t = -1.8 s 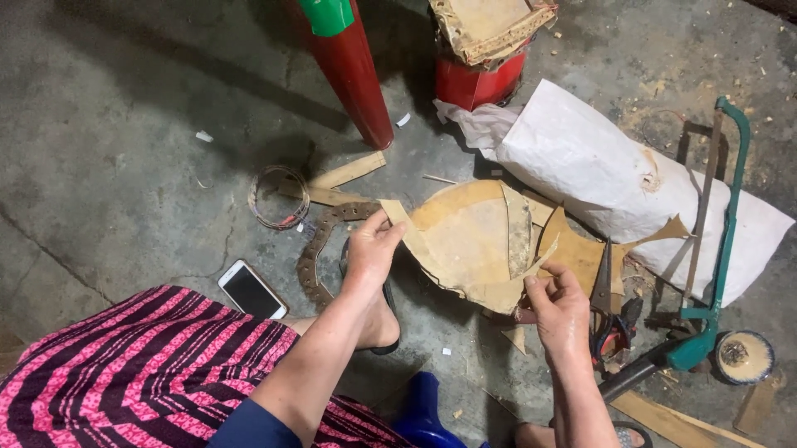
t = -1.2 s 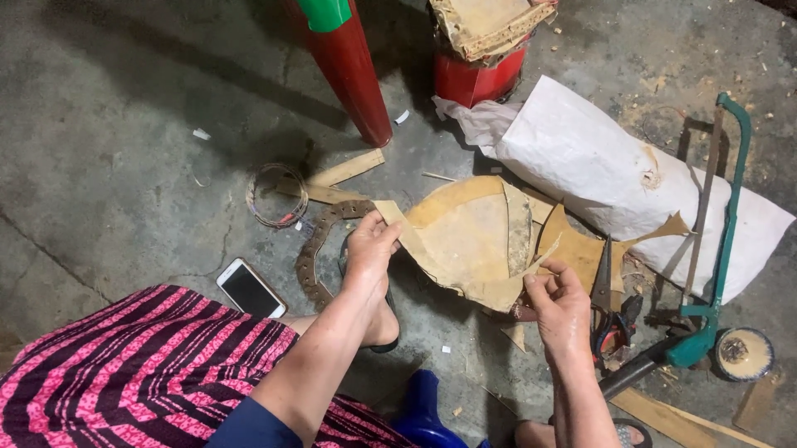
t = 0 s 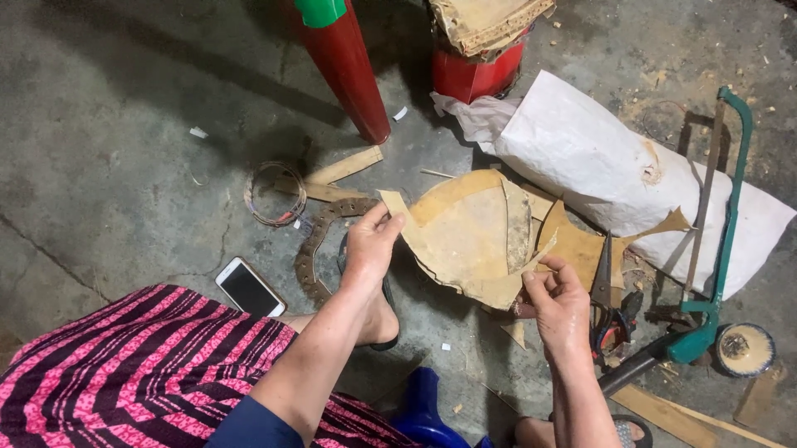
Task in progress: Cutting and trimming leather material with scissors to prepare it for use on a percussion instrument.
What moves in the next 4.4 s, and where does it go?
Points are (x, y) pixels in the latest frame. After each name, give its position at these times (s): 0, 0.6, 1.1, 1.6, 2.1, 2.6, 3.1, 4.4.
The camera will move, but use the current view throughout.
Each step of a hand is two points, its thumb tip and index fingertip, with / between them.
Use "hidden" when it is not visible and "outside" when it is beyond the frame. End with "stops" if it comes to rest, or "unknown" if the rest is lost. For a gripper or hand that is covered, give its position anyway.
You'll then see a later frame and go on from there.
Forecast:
long curved tan leather strip: (456, 280) (456, 279) (455, 277) (453, 277) (462, 276) (557, 138) (699, 194) (739, 137)
large black scissors: (604, 299) (604, 299) (604, 299) (604, 299) (604, 299) (601, 296) (589, 293) (663, 342)
left hand: (405, 216)/(397, 197) (402, 216)/(394, 199) (403, 215)/(393, 197) (394, 217)/(383, 198) (525, 332)/(534, 273) (595, 221)/(561, 247) (708, 264)/(651, 266) (737, 164)/(681, 178)
right hand: (531, 276)/(540, 261) (529, 275)/(538, 260) (529, 274)/(540, 259) (531, 276)/(540, 262) (588, 310)/(585, 302) (583, 315)/(603, 305) (585, 328)/(596, 327) (667, 434)/(622, 334)

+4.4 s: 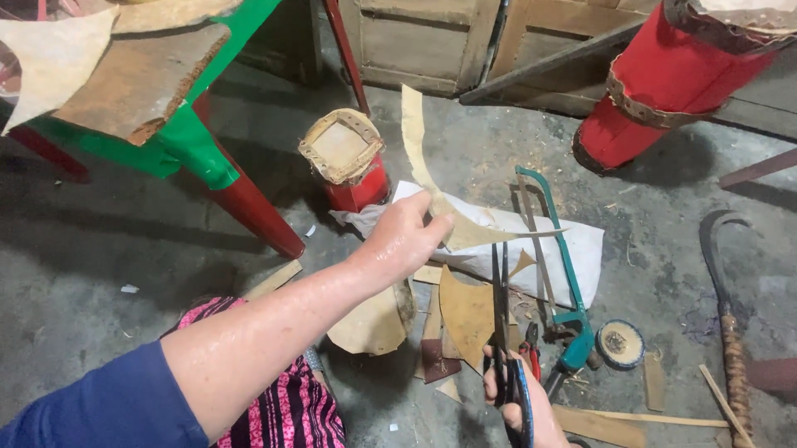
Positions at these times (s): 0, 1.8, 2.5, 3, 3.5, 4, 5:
long curved tan leather strip: (436, 202) (452, 237) (456, 246) (459, 249) (461, 246) (486, 274) (488, 277)
large black scissors: (503, 339) (506, 335) (506, 349) (505, 349) (508, 349) (561, 349) (558, 369)
left hand: (445, 214)/(419, 227) (462, 254)/(444, 267) (464, 264)/(448, 277) (468, 278)/(447, 290) (470, 274)/(448, 284) (496, 329)/(473, 341) (500, 329)/(488, 330)
right hand: (509, 399)/(486, 345) (491, 379)/(484, 361) (485, 381)/(479, 367) (502, 379)/(476, 371) (498, 376)/(485, 387) (513, 369)/(514, 349) (487, 376)/(502, 365)

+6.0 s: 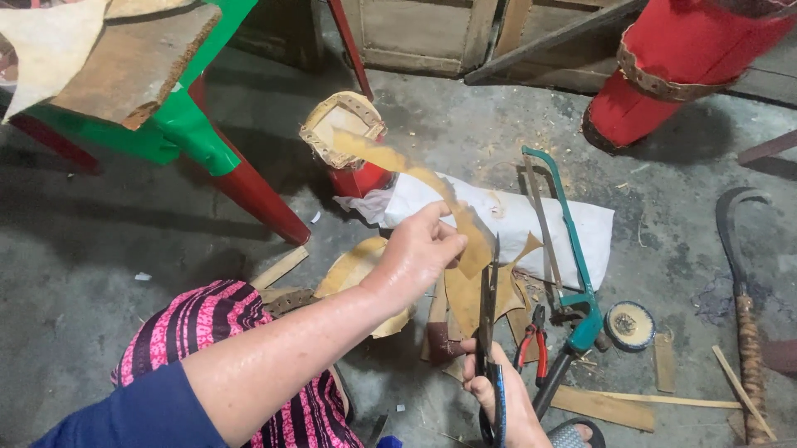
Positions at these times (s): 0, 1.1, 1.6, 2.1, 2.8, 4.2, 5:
long curved tan leather strip: (446, 194) (457, 212) (459, 211) (458, 223) (460, 224) (454, 234) (458, 236)
left hand: (460, 238)/(459, 213) (471, 260)/(468, 257) (481, 275)/(472, 271) (482, 294)/(469, 302) (486, 292)/(477, 299) (476, 295)/(460, 302) (477, 305)/(461, 314)
right hand: (475, 374)/(459, 348) (476, 358)/(472, 371) (482, 363)/(473, 358) (492, 375)/(470, 356) (494, 371)/(473, 351) (487, 368)/(466, 368) (490, 370)/(462, 367)

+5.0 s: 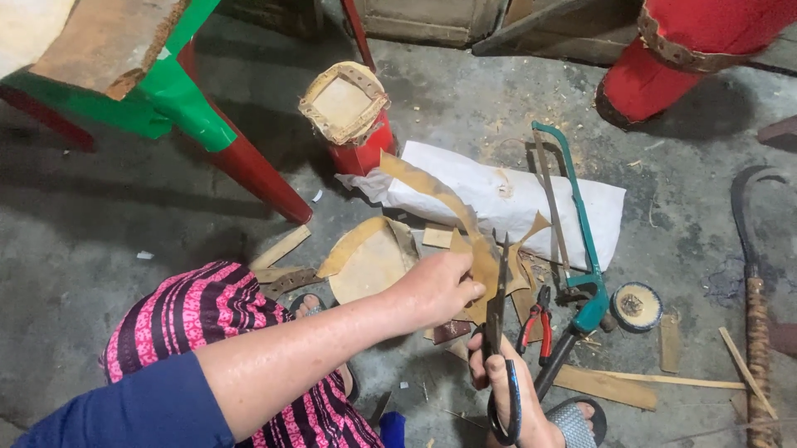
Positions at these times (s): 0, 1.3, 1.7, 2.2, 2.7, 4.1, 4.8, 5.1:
long curved tan leather strip: (464, 215) (463, 223) (462, 223) (460, 224) (464, 210) (490, 173) (371, 260) (358, 299)
large black scissors: (494, 327) (490, 327) (497, 325) (495, 322) (510, 304) (477, 312) stops
left hand: (483, 286)/(467, 295) (473, 293)/(457, 300) (478, 294)/(461, 300) (478, 301)/(459, 306) (472, 285)/(454, 295) (470, 257)/(451, 258) (287, 225)/(279, 243) (306, 249)/(296, 234)
right hand: (496, 352)/(467, 348) (494, 346)/(464, 347) (498, 344)/(470, 354) (497, 342)/(467, 342) (495, 310)/(500, 324) (500, 235)/(504, 227) (416, 277)/(406, 265) (399, 306)/(391, 301)

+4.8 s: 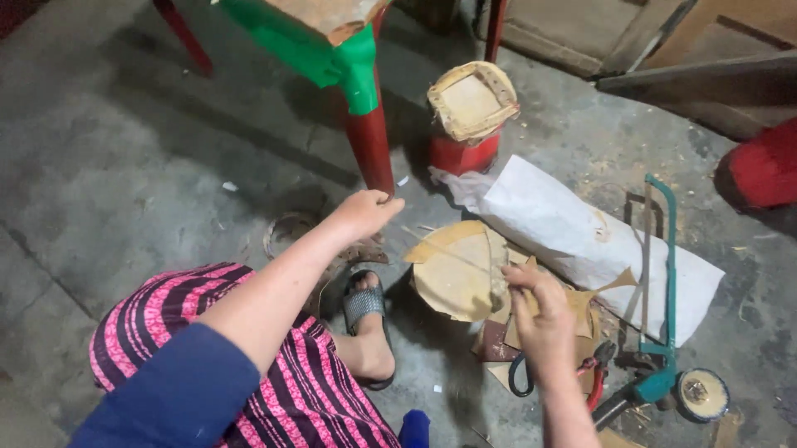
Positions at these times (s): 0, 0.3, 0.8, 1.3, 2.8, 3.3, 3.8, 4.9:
long curved tan leather strip: (471, 261) (439, 293) (435, 300) (446, 301) (441, 303) stops
left hand: (401, 203)/(387, 217) (403, 230)/(390, 211) (397, 245)/(399, 220) (380, 249)/(369, 221) (394, 254)/(392, 239) stops
right hand: (511, 293)/(506, 278) (480, 314)/(475, 307) (477, 330)/(472, 320) (520, 328)/(521, 313) (503, 318)/(504, 337) (508, 313)/(498, 335) stops

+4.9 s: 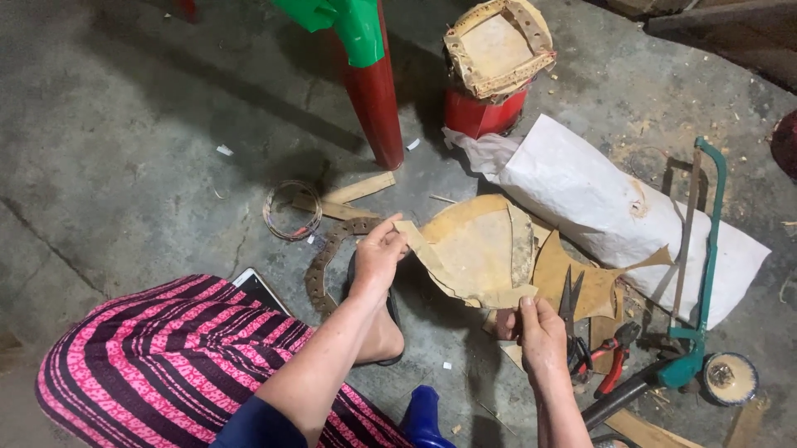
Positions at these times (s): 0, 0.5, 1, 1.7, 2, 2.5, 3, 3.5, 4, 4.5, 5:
long curved tan leather strip: (451, 285) (453, 285) (453, 284) (455, 278) (479, 242) outside outside outside outside outside outside
large black scissors: (568, 324) (568, 324) (568, 324) (568, 324) (559, 325) (559, 316) (603, 304) (668, 327) (684, 324) (669, 314) (685, 331)
left hand: (405, 235)/(402, 214) (406, 236)/(403, 216) (414, 243)/(403, 219) (410, 234)/(393, 203) (398, 153)/(385, 107) (713, 144)/(706, 122) (729, 31)/(705, 43) (745, 175)/(714, 177) (743, 201)/(720, 205) (727, 200)/(698, 210) (713, 211)/(691, 216)
right hand: (524, 297)/(514, 321) (524, 296)/(514, 321) (525, 296)/(513, 318) (575, 297)/(546, 309) (553, 337)/(571, 348) (541, 327)/(564, 338) (600, 349)/(578, 320) (665, 377)/(616, 329) (676, 388)/(623, 317) (651, 379)/(617, 324) (642, 351)/(621, 331)

